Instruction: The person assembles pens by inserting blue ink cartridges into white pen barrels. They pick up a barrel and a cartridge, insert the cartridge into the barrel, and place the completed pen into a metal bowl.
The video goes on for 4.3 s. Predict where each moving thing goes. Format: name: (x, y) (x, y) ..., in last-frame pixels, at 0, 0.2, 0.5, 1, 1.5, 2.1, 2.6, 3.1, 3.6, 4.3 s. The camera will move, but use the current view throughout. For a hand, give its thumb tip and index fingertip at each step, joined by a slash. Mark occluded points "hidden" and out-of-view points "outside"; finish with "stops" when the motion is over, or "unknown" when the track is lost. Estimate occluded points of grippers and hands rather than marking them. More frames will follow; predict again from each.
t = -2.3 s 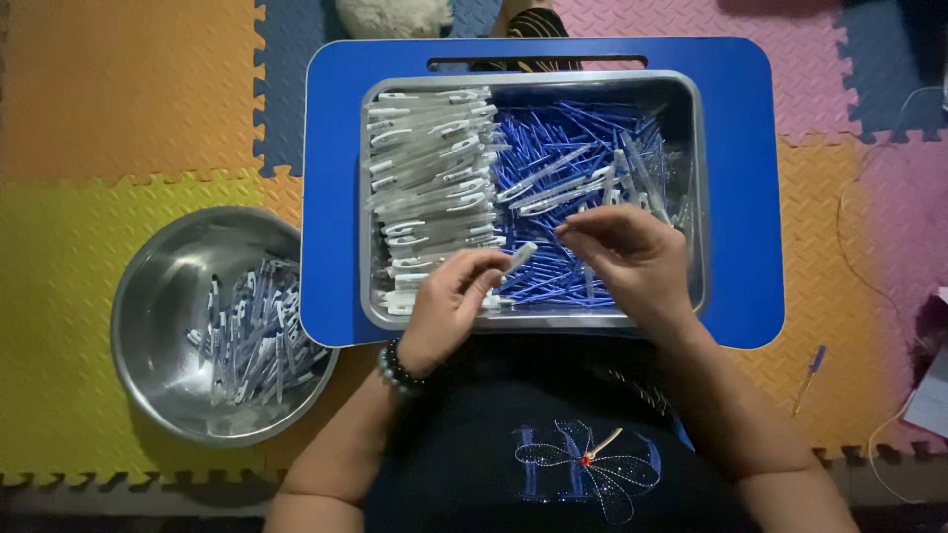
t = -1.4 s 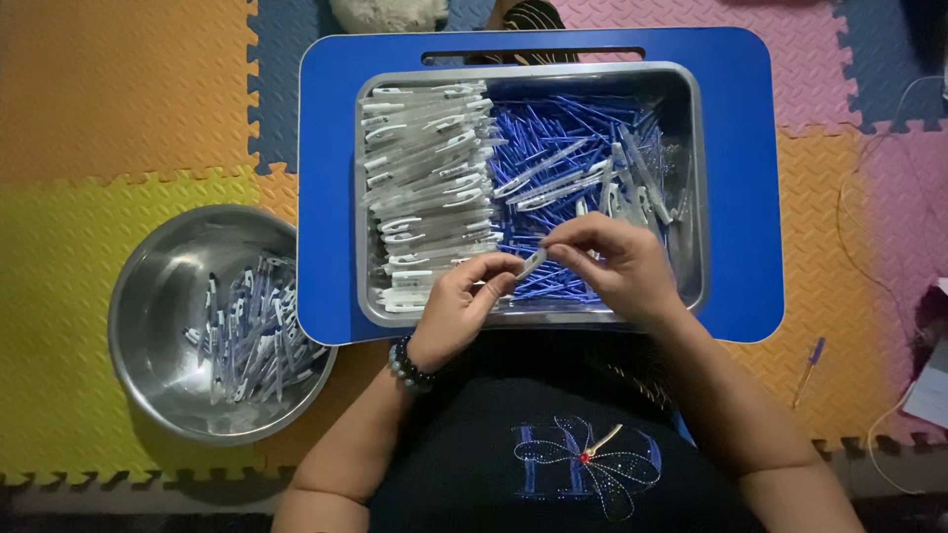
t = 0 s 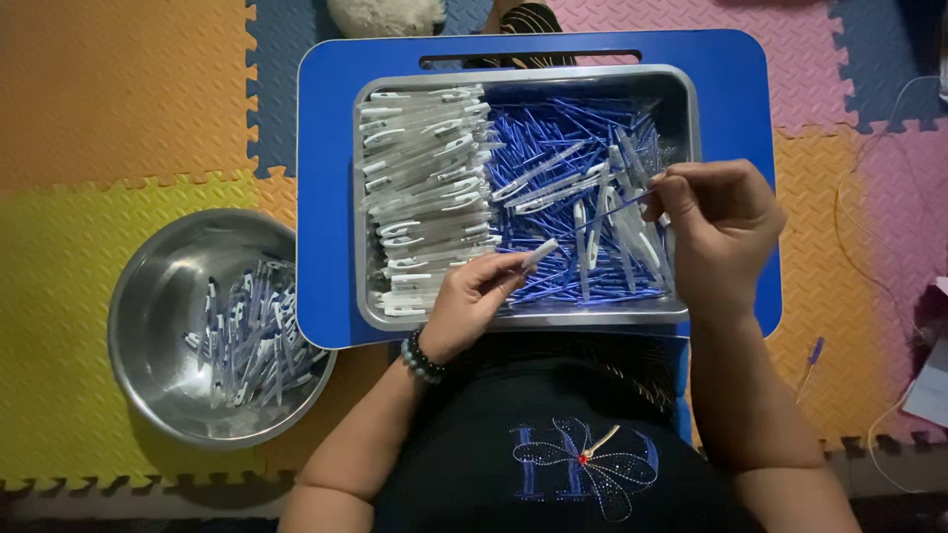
white pen barrel: (530, 261) (530, 260) (530, 259) (505, 235) (499, 232) (502, 235) (516, 242) (529, 247) (536, 252) (537, 252)
left hand: (523, 282)/(533, 256) (522, 281)/(532, 256) (522, 278)/(529, 251) (502, 261)/(504, 237) (497, 258)/(496, 232) (500, 258)/(502, 234) (510, 265)/(513, 237) (519, 273)/(524, 246) (525, 274)/(533, 257) (524, 272)/(528, 257)
right hand: (662, 174)/(671, 180) (657, 173)/(662, 180) (582, 222)/(574, 211) (553, 249)/(559, 244) (554, 242)/(556, 243) (558, 243)/(552, 238) (569, 231)/(562, 222) (593, 220)/(583, 216) (587, 210)/(587, 194) (581, 212)/(581, 203)

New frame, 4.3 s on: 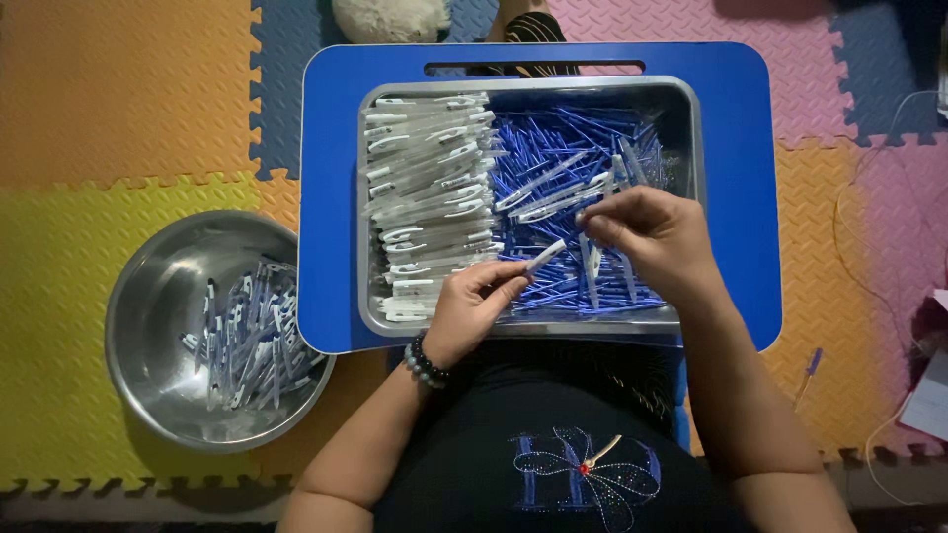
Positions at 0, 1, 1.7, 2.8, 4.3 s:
white pen barrel: (541, 259) (541, 259) (309, 231) hidden hidden
white pen barrel: (558, 206) (558, 206) (558, 206) (558, 215) (536, 271)
left hand: (528, 279)/(532, 264) (525, 279)/(529, 264) (326, 252)/(316, 235) (498, 262)/(498, 235) (525, 288)/(539, 265)
right hand: (586, 221)/(586, 211) (568, 243)/(564, 235) (519, 281)/(523, 275) (559, 219)/(554, 224) (578, 229)/(572, 224)

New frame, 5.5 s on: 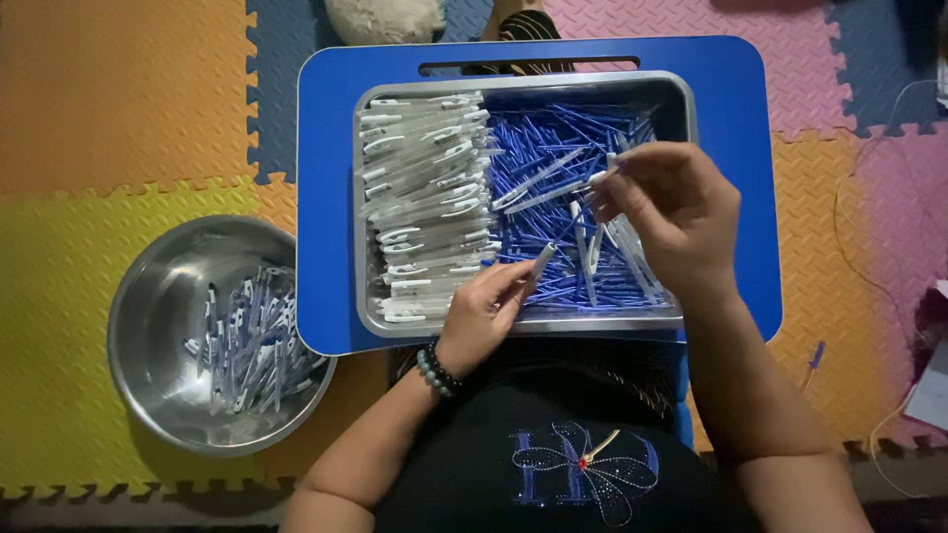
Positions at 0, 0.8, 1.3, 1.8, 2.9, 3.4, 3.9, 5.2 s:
white pen barrel: (538, 266) (530, 252) (531, 246) (533, 245) (538, 245) (540, 245) (541, 247) hidden
blue ink cartridge: (595, 179) (567, 186) (555, 197) hidden hidden hidden hidden hidden
left hand: (526, 287)/(541, 264) (526, 283)/(531, 257) (529, 279)/(534, 254) (528, 278)/(533, 259) (524, 272)/(531, 254) (523, 274)/(529, 256) (522, 274)/(529, 258) (242, 272)/(227, 254)
right hand: (610, 182)/(620, 157) (576, 208)/(570, 176) (556, 200)/(566, 159) (556, 194)/(561, 173) (572, 190)/(569, 180) (564, 212)/(557, 205) (564, 223)/(556, 218) (685, 151)/(688, 148)

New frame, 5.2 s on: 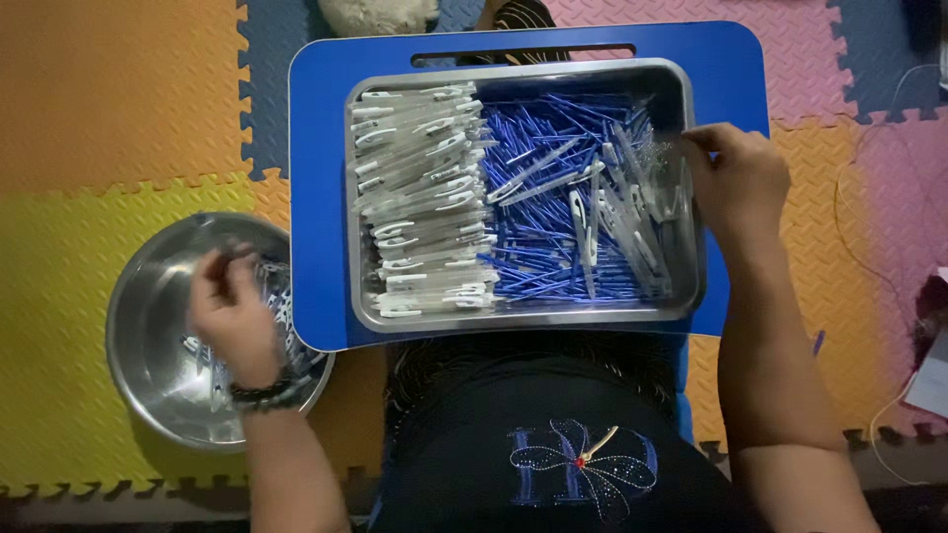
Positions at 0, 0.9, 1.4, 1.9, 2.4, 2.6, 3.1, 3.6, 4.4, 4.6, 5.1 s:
white pen barrel: (584, 244) (584, 244) (580, 232) (569, 235) (560, 242) (545, 239) (512, 230) (536, 241) (535, 241) (531, 239) (540, 238)
blue ink cartridge: hidden hidden hidden hidden hidden hidden hidden (613, 159) (563, 207) hidden hidden
left hand: (236, 267)/(221, 249) (498, 272)/(515, 262) (598, 274)/(591, 251) (547, 274)/(560, 245) (541, 275)/(553, 248) (530, 272)/(539, 246) (515, 265)/(509, 237) (521, 271)/(531, 247) stops
right hand: (683, 141)/(686, 138) (656, 168)/(661, 169) (644, 182)/(650, 173) (623, 185)/(640, 155) (587, 210)/(596, 179) (581, 207)/(578, 176) (550, 225)/(553, 226) (613, 165)/(635, 132) (574, 213)/(571, 196) (576, 250)/(566, 258) (587, 213)/(581, 205)

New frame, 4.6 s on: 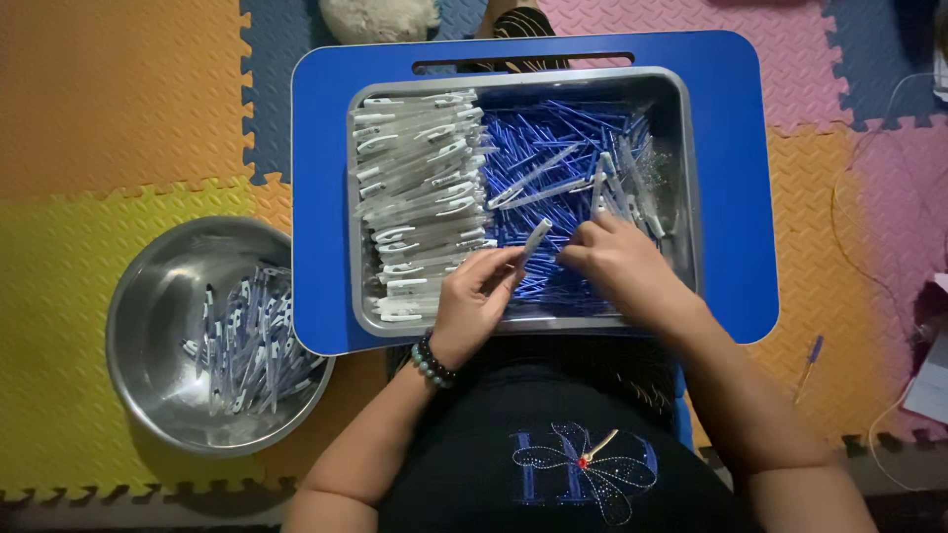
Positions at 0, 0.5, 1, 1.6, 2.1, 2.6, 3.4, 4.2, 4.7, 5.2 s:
white pen barrel: (532, 244) (540, 244) (548, 247) (550, 246) (552, 244) (552, 244) (552, 247) (549, 249) (445, 255) hidden
left hand: (521, 274)/(526, 250) (523, 275)/(533, 250) (524, 277)/(535, 254) (526, 276)/(534, 258) (526, 276)/(534, 256) (526, 276)/(534, 258) (527, 278)/(535, 260) (526, 280)/(536, 264) (454, 256)/(457, 234) (225, 338)/(216, 332)
right hand: (577, 255)/(567, 263) (587, 218)/(581, 211) (604, 213)/(594, 205) (599, 202)/(605, 189) (594, 209)/(591, 204) (582, 219)/(582, 219) (577, 212)/(584, 227) (575, 213)/(582, 231) (615, 139)/(620, 133) (591, 148)/(587, 137)

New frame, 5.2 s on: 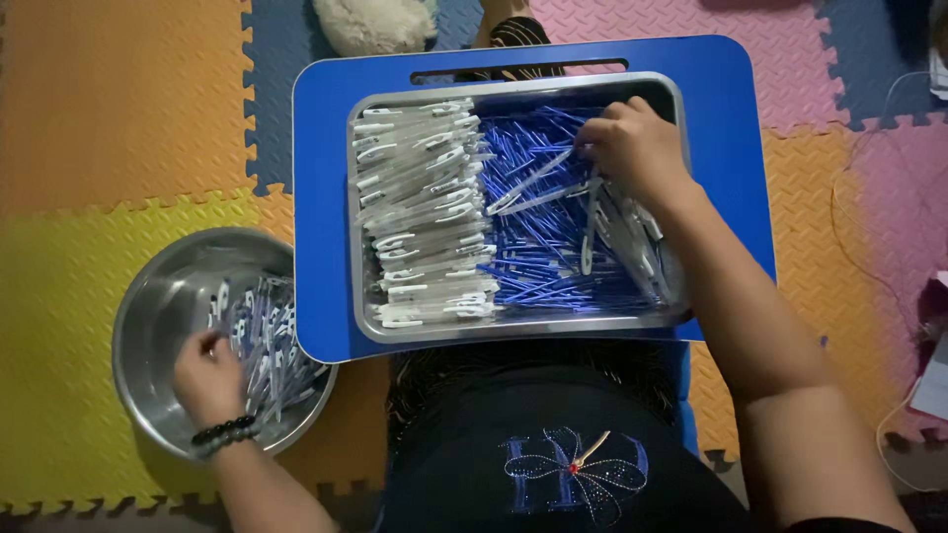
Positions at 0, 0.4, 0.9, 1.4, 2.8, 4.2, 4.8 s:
white pen barrel: hidden hidden hidden (455, 254) (465, 263) (533, 274) (506, 253)
left hand: (229, 345)/(220, 340) (263, 277)/(244, 262) (439, 257)/(443, 239) (461, 267)/(466, 250) (477, 279)/(483, 263) (532, 291)/(539, 267) (515, 275)/(513, 247)
right hand: (589, 152)/(585, 141) (598, 142)/(607, 139) (585, 149)/(594, 153) (593, 155)/(596, 154) (623, 155)/(628, 135) (544, 251)/(547, 235) (543, 284)/(541, 282)

